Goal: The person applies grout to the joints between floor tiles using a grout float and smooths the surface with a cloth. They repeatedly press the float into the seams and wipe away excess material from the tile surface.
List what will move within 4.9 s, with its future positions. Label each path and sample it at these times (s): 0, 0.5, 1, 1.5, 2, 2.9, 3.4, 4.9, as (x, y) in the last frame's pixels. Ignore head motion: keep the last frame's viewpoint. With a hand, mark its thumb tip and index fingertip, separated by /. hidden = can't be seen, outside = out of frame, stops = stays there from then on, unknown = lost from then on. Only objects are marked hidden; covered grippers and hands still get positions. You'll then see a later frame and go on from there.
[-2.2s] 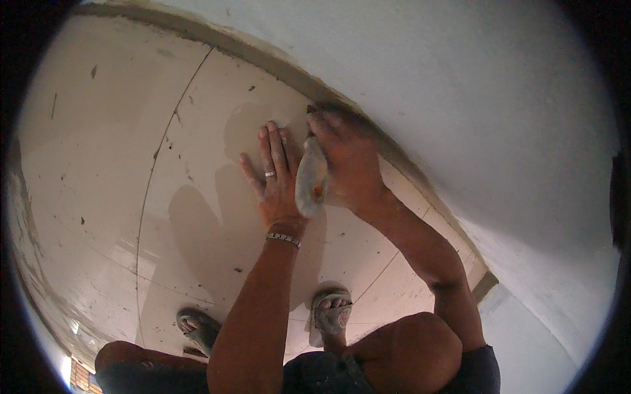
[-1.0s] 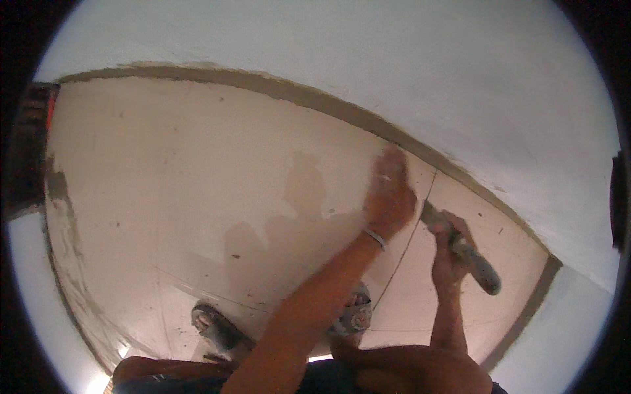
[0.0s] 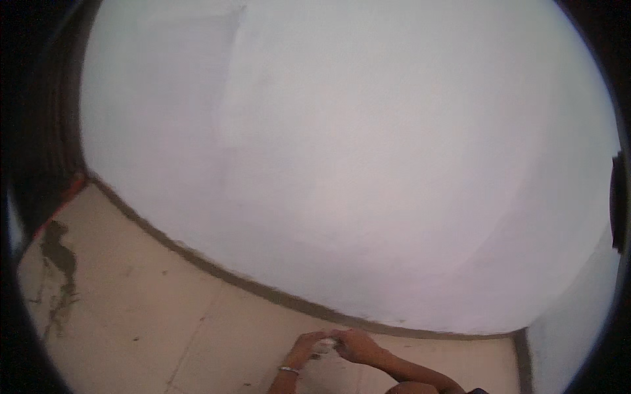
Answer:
grout-covered putty knife with gray and orange handle: (326, 345) (331, 330) (319, 350) (305, 356) (264, 320) (260, 310) (268, 318) (312, 326)
left hand: (323, 341)/(325, 335) (310, 297)/(322, 305) (303, 338)/(304, 343) (300, 346)/(300, 351) (262, 311)/(261, 310) (260, 306)/(258, 304) (267, 310)/(267, 314) (311, 317)/(307, 325)
right hand: (332, 347)/(329, 336) (339, 330)/(320, 319) (331, 349)/(323, 345) (311, 366)/(307, 367) (270, 315)/(266, 323) (268, 304)/(262, 311) (275, 309)/(269, 317) (323, 318)/(318, 323)

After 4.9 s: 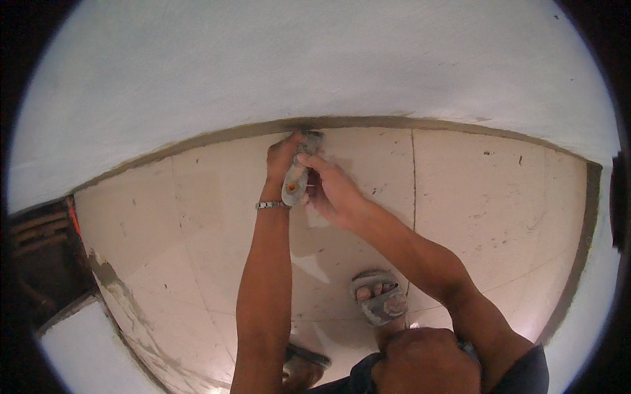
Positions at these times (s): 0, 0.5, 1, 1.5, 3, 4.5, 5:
grout-covered putty knife with gray and orange handle: (302, 162) (328, 159) (371, 167) (404, 169) (430, 169) (161, 323) (169, 344)
left hand: (302, 137)/(305, 148) (322, 130)/(323, 138) (359, 137)/(357, 144) (392, 137)/(392, 146) (419, 140)/(409, 146) (145, 316)/(150, 313) (154, 334)/(157, 331)
right hand: (302, 154)/(299, 166) (331, 149)/(326, 159) (379, 162)/(371, 173) (414, 165)/(406, 176) (440, 162)/(434, 171) (249, 174)/(237, 138) (230, 179)/(210, 147)

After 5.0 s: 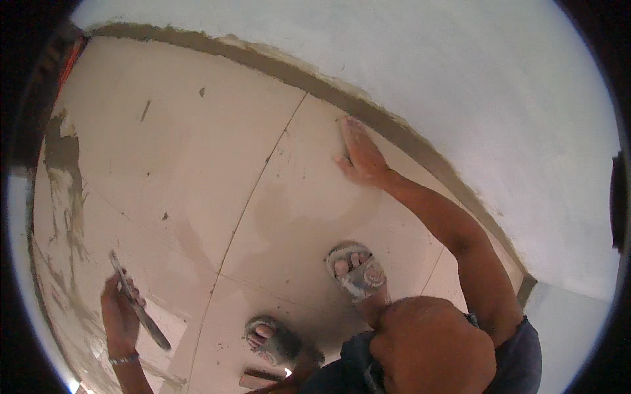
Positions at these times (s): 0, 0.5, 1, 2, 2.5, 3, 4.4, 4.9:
grout-covered putty knife with gray and orange handle: (134, 300) (180, 310) (203, 294) (343, 149) (322, 130) (310, 133) (306, 122) (302, 117)
left hand: (114, 275)/(121, 272) (167, 281)/(176, 286) (191, 265)/(200, 272) (326, 132)/(329, 139) (323, 113)/(323, 115) (302, 137)/(284, 128) (315, 116)/(300, 109) (312, 112)/(298, 106)
right hand: (338, 156)/(346, 120) (315, 137)/(309, 113) (319, 128)/(320, 99) (347, 139)/(336, 157) (327, 112)/(305, 125) (316, 118)/(301, 131) (318, 103)/(311, 107) (318, 101)/(307, 104)

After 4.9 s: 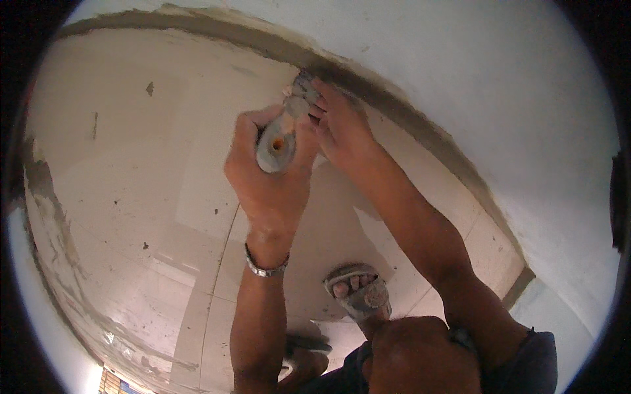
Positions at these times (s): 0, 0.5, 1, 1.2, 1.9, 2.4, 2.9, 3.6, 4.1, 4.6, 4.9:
grout-covered putty knife with gray and orange handle: (291, 116) (301, 124) (318, 130) (317, 126) (319, 128) (294, 114) (327, 133) (283, 110) (324, 130) (371, 156) (396, 174)
left hand: (302, 122)/(280, 111) (318, 130)/(291, 124) (329, 136)/(306, 129) (329, 134)/(307, 128) (334, 135)/(309, 127) (307, 116)/(287, 110) (343, 141)/(319, 130) (294, 117)/(273, 109) (341, 136)/(320, 125) (383, 169)/(374, 152) (412, 190)/(400, 174)
right hand: (318, 81)/(301, 85) (321, 87)/(314, 90) (330, 88)/(315, 95) (331, 91)/(318, 98) (335, 89)/(319, 92) (319, 83)/(308, 88) (350, 96)/(331, 101) (315, 81)/(303, 85) (352, 103)/(335, 101) (392, 130)/(373, 125) (407, 153)/(391, 147)

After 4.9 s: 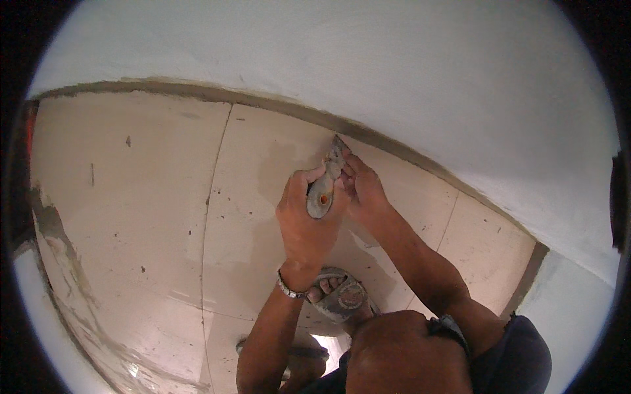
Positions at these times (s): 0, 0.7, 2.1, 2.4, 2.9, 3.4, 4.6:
grout-covered putty knife with gray and orange handle: (329, 174) (312, 163) (306, 158) (324, 167) (404, 198) (154, 275) (168, 359)
left hand: (336, 185)/(318, 173) (321, 173)/(307, 163) (314, 171)/(299, 160) (332, 180)/(319, 171) (410, 212)/(401, 200) (112, 256)/(120, 256) (129, 361)/(137, 355)
right hand: (345, 153)/(331, 151) (333, 143)/(322, 142) (325, 139)/(316, 140) (343, 149)/(333, 146) (425, 191)/(415, 187) (209, 139)/(202, 109) (424, 201)/(427, 183)

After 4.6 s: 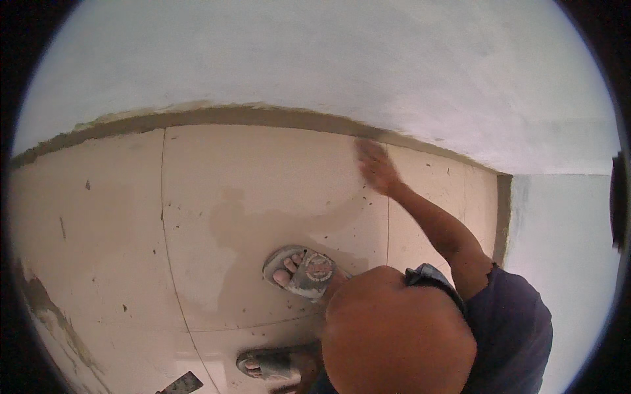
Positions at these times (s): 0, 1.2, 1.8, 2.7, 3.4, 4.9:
grout-covered putty knife with gray and orange handle: (174, 390) (159, 352) (147, 340) (104, 277) (166, 293) (418, 175)
left hand: outside/(143, 393) (144, 365)/(136, 352) (115, 344)/(121, 341) (66, 267)/(73, 266) (150, 302)/(147, 297) (169, 267)/(168, 263)
right hand: (361, 166)/(357, 150) (404, 161)/(413, 158) (341, 167)/(344, 164) (387, 158)/(389, 156) (420, 162)/(427, 157) (421, 173)/(412, 179)

